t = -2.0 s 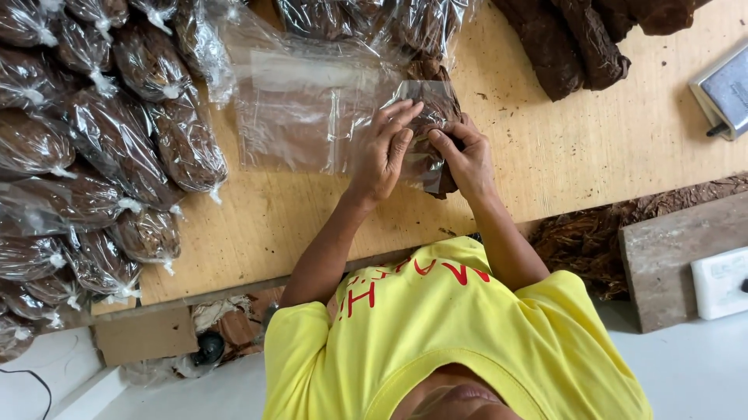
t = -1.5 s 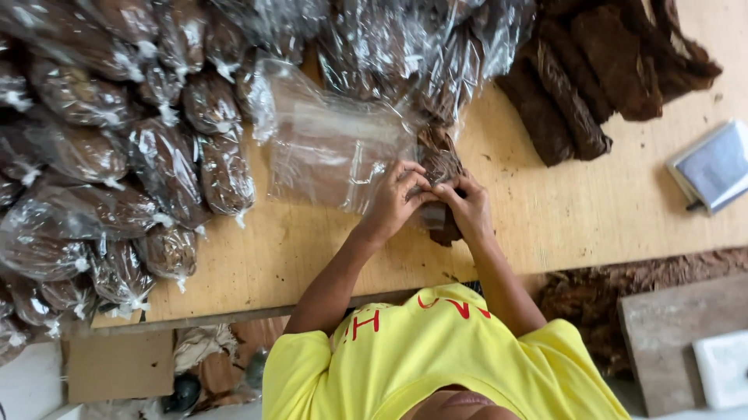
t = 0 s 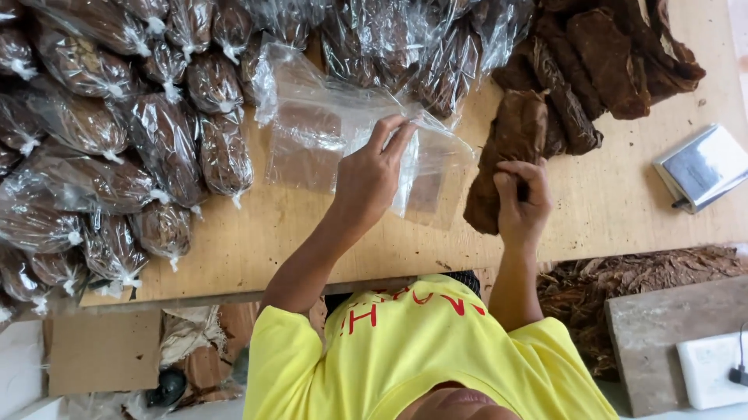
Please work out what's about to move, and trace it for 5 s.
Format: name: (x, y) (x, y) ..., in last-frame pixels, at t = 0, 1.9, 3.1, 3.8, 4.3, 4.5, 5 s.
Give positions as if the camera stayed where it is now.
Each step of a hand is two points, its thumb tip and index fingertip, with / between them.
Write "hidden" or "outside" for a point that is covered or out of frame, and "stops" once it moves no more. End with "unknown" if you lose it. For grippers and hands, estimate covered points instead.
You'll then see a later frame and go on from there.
rolled brown tobacco leaf bundle: (507, 161) (425, 181) (417, 179) (440, 186) (437, 175) (430, 176) (397, 194)
clear plastic bag: (392, 152) (391, 152) (407, 172) (429, 168) (423, 167) (418, 166) (399, 177)
left hand: (392, 149)/(414, 121) (436, 207)/(464, 194) (436, 251)/(472, 237) (466, 260)/(502, 250) (431, 161)/(375, 105) (381, 125)/(380, 118) (415, 165)/(412, 167)
right hand: (495, 172)/(500, 170) (427, 192)/(427, 173) (409, 214)/(415, 183) (455, 259)/(461, 234) (424, 211)/(427, 189) (417, 196)/(417, 174) (395, 198)/(395, 165)

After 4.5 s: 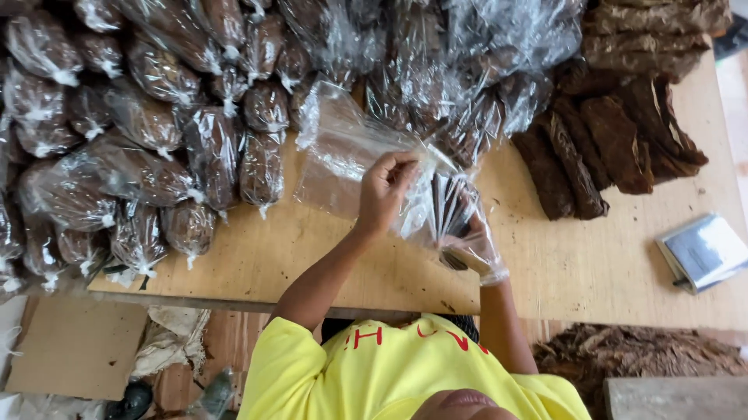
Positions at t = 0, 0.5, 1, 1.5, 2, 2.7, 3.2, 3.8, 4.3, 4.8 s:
rolled brown tobacco leaf bundle: (450, 219) (419, 229) (453, 188) (481, 180) (471, 183) (426, 208) (427, 208) (384, 174) (369, 165) (379, 175)
clear plastic bag: (442, 208) (423, 214) (460, 184) (490, 172) (487, 178) (433, 205) (435, 203) (398, 175) (386, 173) (398, 177)
left hand: (416, 165)/(416, 159) (442, 204)/(438, 206) (460, 270)/(422, 223) (458, 283)/(456, 280) (465, 258)/(463, 257) (412, 160)/(412, 144) (438, 192)/(438, 189) (405, 183)/(404, 187) (395, 172)/(396, 162) (405, 192)/(397, 177)
right hand: (435, 235)/(437, 216) (414, 234)/(420, 204) (441, 206)/(464, 175) (469, 185)/(495, 162) (466, 188)/(487, 160) (414, 209)/(419, 174) (428, 204)/(428, 180) (427, 197)/(437, 182) (433, 233)/(459, 170) (453, 257)/(506, 183)

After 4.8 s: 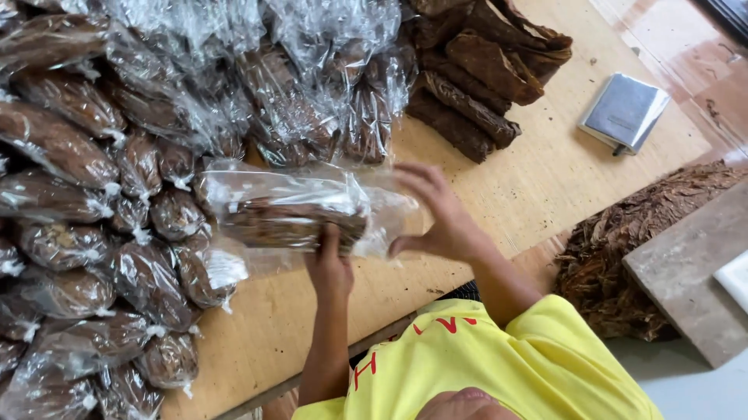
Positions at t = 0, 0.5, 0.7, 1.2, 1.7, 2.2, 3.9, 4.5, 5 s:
rolled brown tobacco leaf bundle: (292, 222) (255, 231) (245, 235) (293, 232) (288, 231) (277, 244) hidden (159, 306) hidden
clear plastic bag: (310, 212) (274, 223) (264, 229) (295, 226) (294, 229) (278, 232) hidden (155, 302) hidden
left hand: (323, 222)/(311, 212) (273, 225)/(281, 212) (275, 224)/(278, 210) (277, 214)/(283, 214) (249, 232)/(246, 233) (285, 240)/(306, 236) (298, 241)/(308, 240) (309, 243)/(317, 242) (305, 244)/(314, 244)
right hand: (387, 259)/(388, 172) (367, 244)/(337, 227) (370, 236)/(355, 205) (348, 253)/(333, 220) (359, 222)/(331, 204) (237, 205)/(215, 231) unknown

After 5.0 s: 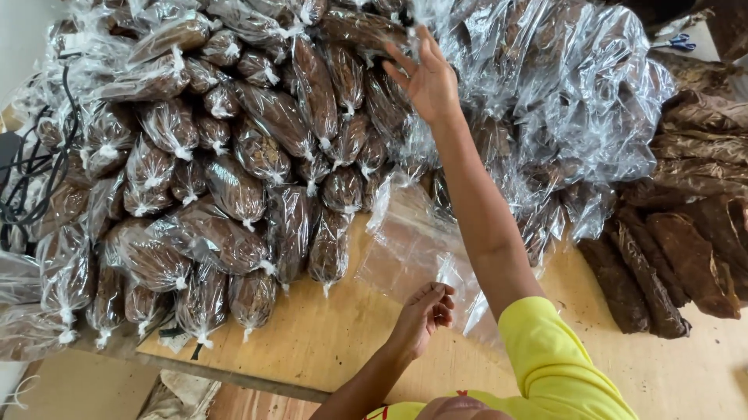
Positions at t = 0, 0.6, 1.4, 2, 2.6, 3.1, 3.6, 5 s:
clear plastic bag: hidden (446, 278) (456, 284) (457, 283) (472, 283) (475, 276) (483, 271) (500, 280)
left hand: (442, 289)/(450, 295) (430, 286)/(429, 283) (443, 293)/(427, 260) (484, 301)/(477, 299) (489, 301)/(486, 298) (528, 350)/(519, 335) (502, 317)/(529, 300) (471, 273)/(468, 270)
right hand: (422, 44)/(420, 23) (461, 171)/(455, 153) (539, 330)/(537, 316) (544, 319)/(548, 309) (540, 311)/(539, 318) (528, 336)/(537, 348) (529, 336)/(522, 324) (555, 368)/(574, 306)

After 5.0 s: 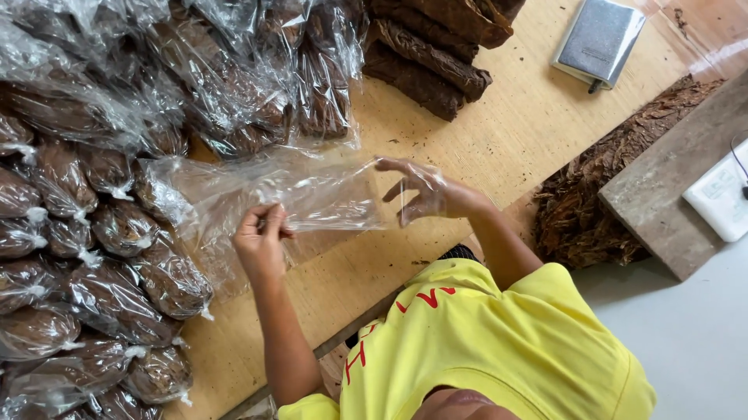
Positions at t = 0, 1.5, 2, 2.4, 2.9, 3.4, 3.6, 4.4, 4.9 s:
flat dark tobacco leaf bundle: (432, 58) (400, 121) (392, 144) (380, 191) (381, 198) (366, 223) (364, 239) (375, 222) (367, 203)
clear plastic bag: (298, 201) (269, 199) (268, 195) (257, 203) (272, 208) (268, 209) (266, 207) (282, 198) (293, 189)
left hand: (280, 210)/(276, 209) (309, 203)/(298, 190) (332, 203)/(327, 197) (317, 207)/(315, 210) (343, 217)/(329, 223) (314, 210)/(312, 212) (326, 210)/(322, 212) (364, 229)/(363, 228) (369, 238)/(369, 236)
right hand: (398, 225)/(377, 159) (405, 146)/(392, 119) (409, 144)/(398, 113) (403, 188)/(388, 165) (405, 192)/(390, 171) (383, 220)/(364, 205) (379, 235)/(357, 224) (370, 220)/(350, 204) (378, 203)/(362, 175)

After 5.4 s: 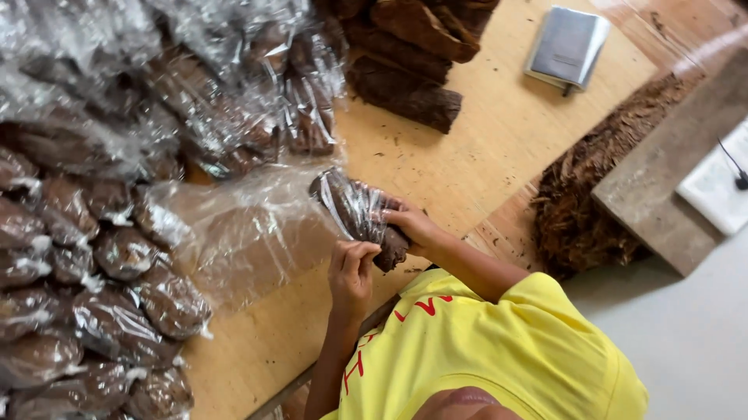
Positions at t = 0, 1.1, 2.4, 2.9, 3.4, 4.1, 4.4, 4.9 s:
flat dark tobacco leaf bundle: (359, 218) (328, 216) (267, 349) (257, 329) (256, 334) (250, 324) (217, 327) (212, 302)
clear plastic bag: (292, 216) (304, 210) (285, 335) (272, 320) (272, 323) (265, 314) (244, 311) (230, 297)
left hand: (377, 248)/(377, 245) (402, 272)/(399, 269) (233, 354)/(226, 352) (286, 331)/(269, 327) (298, 330)/(269, 320) (305, 304)/(283, 289) (264, 316)/(251, 301) (265, 325)/(230, 310)
right hand: (372, 219)/(363, 202) (333, 238)/(329, 188) (322, 331)/(288, 295) (310, 308)/(288, 283) (305, 314)/(282, 290) (302, 329)/(293, 328) (299, 322)/(266, 279) (296, 281)/(271, 229)

